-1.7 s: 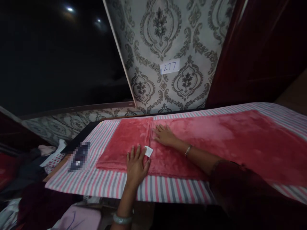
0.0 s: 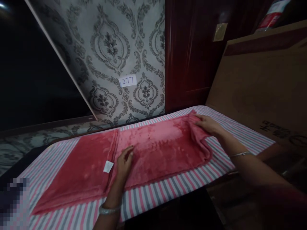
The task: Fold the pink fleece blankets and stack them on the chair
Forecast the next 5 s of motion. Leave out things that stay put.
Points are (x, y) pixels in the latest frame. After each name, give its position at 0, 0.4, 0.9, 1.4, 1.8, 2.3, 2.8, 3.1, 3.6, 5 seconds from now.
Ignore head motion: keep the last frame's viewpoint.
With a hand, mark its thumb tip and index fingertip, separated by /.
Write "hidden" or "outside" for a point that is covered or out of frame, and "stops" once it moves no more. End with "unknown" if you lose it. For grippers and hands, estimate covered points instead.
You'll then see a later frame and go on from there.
pink fleece blanket: (139, 157) (130, 159) (130, 160) (140, 155) (136, 157) (134, 158) (131, 156) (133, 158) (128, 155) (127, 158)
left hand: (132, 152)/(133, 147) (124, 151)/(128, 147) (141, 136)/(137, 136) (142, 119)/(141, 121) (142, 123)/(140, 125) (141, 125)/(139, 124) (139, 131)/(135, 127) (140, 141)/(137, 139) (143, 149)/(137, 137) (136, 173)/(131, 155)
right hand: (194, 124)/(189, 117) (152, 163)/(142, 151) (151, 169)/(142, 160) (154, 170)/(143, 163) (147, 178)/(140, 173) (144, 177)/(138, 174) (157, 155)/(154, 146) (163, 150)/(161, 139) (159, 154)/(156, 143) (137, 125)/(136, 125)

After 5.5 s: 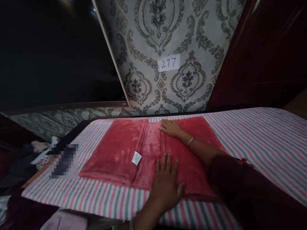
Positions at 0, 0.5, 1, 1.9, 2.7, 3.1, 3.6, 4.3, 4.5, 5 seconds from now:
left hand: (183, 184)/(178, 161) (147, 166)/(146, 158) (132, 168)/(134, 167) (143, 160)/(141, 148) (148, 167)/(148, 161) (161, 172)/(161, 175) (177, 161)/(173, 145) (185, 166)/(178, 147) (188, 175)/(183, 155) (187, 174)/(182, 154)
right hand: (160, 129)/(160, 122) (158, 126)/(157, 121) (141, 126)/(144, 119) (142, 128)/(143, 119) (158, 120)/(155, 116) (168, 124)/(166, 120) (181, 129)/(179, 120) (202, 165)/(198, 149) (207, 172)/(202, 155) (206, 171)/(201, 155)

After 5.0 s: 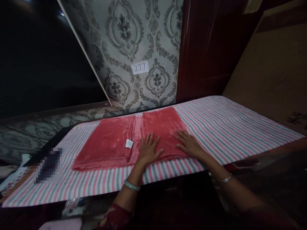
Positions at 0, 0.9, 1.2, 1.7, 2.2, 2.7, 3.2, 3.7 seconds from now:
pink fleece blanket: (138, 137) (142, 141) (144, 141) (142, 140) (145, 139) (141, 138) stops
left hand: (161, 149)/(158, 136) (143, 113)/(141, 116) (142, 115)/(141, 115) (143, 112)/(139, 112) (142, 114)/(141, 115) (153, 120)/(147, 116) (163, 133)/(158, 127) (183, 159)/(180, 146)
right hand: (174, 143)/(171, 134) (163, 113)/(162, 109) (162, 117)/(162, 113) (162, 117)/(162, 113) (161, 117)/(162, 113) (162, 117)/(162, 112) (167, 115)/(166, 110) (183, 126)/(182, 122)

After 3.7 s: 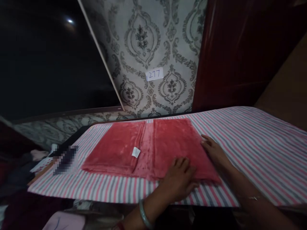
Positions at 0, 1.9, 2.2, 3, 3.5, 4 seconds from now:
pink fleece blanket: (149, 148) (148, 151) (146, 151) (165, 146) (170, 146) (171, 143)
left hand: (197, 183)/(194, 165) (96, 159)/(93, 162) (98, 147)/(93, 149) (188, 157)/(193, 149) (197, 164)/(200, 160) (200, 178)/(208, 167)
right hand: (200, 141)/(199, 135) (199, 150)/(201, 142) (189, 138)/(189, 132) (184, 123)/(181, 120) (189, 130)/(187, 124) (197, 135)/(200, 129)

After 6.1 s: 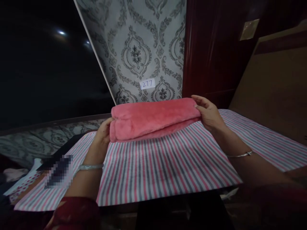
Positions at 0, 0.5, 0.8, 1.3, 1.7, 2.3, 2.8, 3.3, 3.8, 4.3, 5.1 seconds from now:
pink fleece blanket: (154, 118) (160, 145) (159, 144) (157, 147) stops
right hand: (192, 107)/(191, 99) (191, 146)/(191, 143) (187, 149)/(189, 141) (186, 137)/(187, 129) (162, 128)/(163, 125) (163, 131)/(164, 129) (163, 130)/(164, 128) (165, 131)/(165, 126) (181, 153)/(176, 144) (195, 164)/(185, 148) (195, 168)/(186, 157)

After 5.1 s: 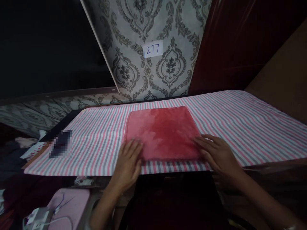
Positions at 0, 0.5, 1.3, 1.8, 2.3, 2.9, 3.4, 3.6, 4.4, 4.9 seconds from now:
left hand: (139, 160)/(145, 144) (165, 147)/(162, 135) (150, 113)/(146, 110) (150, 114)/(147, 111) (141, 112)/(139, 113) (171, 112)/(167, 109) (153, 113)/(147, 111) (143, 112)/(139, 114) stops
right hand: (198, 150)/(189, 139) (171, 140)/(168, 130) (165, 111)/(166, 111) (165, 112)/(167, 113) (166, 111)/(166, 112) (168, 113)/(166, 112) (167, 112)/(166, 112) (167, 112)/(166, 112) (151, 120)/(151, 113) (172, 112)/(172, 111)

